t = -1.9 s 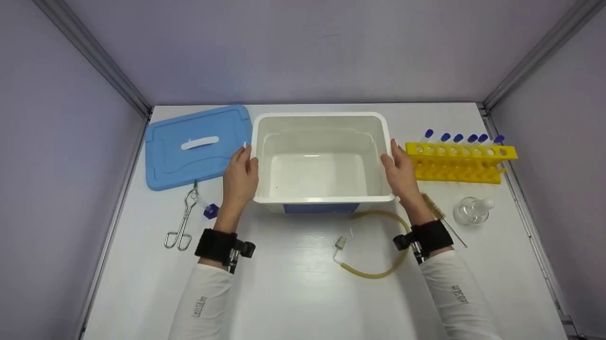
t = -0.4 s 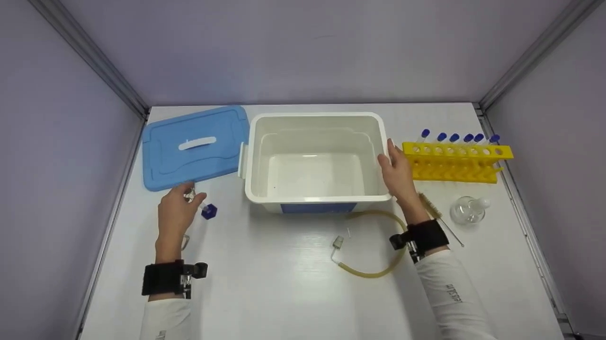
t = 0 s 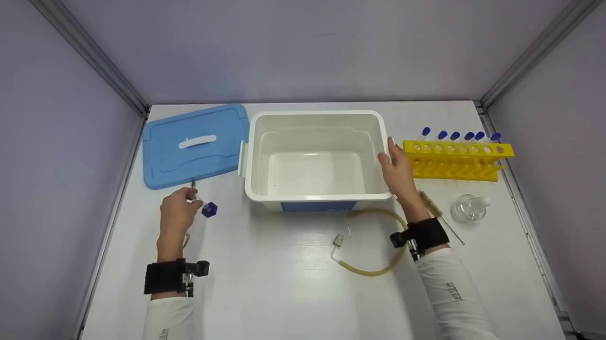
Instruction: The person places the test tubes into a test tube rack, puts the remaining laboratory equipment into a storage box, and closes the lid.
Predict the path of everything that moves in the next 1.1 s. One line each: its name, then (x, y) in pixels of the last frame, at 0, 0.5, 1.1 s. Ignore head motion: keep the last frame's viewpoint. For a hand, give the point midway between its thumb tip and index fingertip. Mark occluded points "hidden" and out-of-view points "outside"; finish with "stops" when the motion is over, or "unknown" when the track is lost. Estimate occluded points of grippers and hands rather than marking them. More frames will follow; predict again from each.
small graduated cylinder with blue hexagonal base: (203, 203) (202, 201) (204, 179)
left hand: (202, 195) (201, 192) (201, 168)

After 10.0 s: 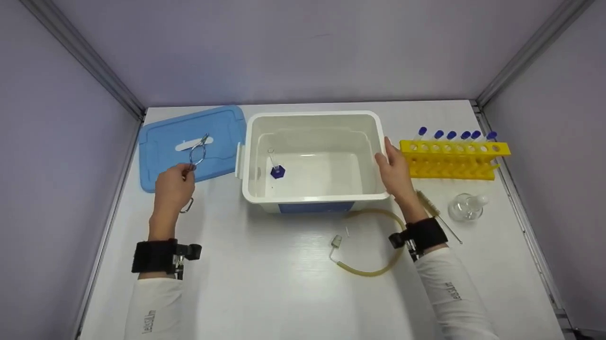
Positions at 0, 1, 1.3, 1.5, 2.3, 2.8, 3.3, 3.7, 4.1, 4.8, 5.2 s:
metal crucible tongs: (189, 171) (238, 132) (258, 129) (271, 130) (292, 155) (290, 168) (290, 180) (287, 186) (286, 190) (304, 194) (304, 194)
left hand: (195, 168) (247, 128) (267, 126) (279, 128) (300, 156) (296, 170) (299, 183) (295, 190) (291, 193) (291, 189) (307, 173)

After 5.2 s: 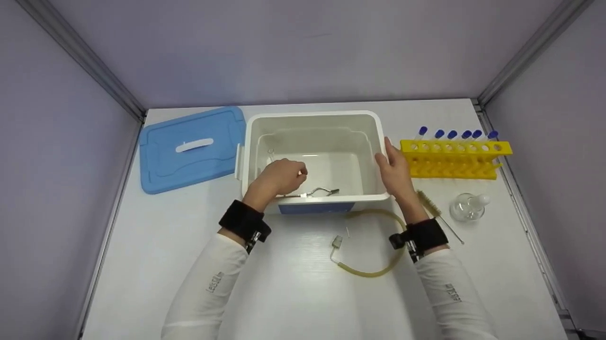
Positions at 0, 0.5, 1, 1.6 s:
left hand: (307, 174) (293, 152) (266, 151) (251, 150)

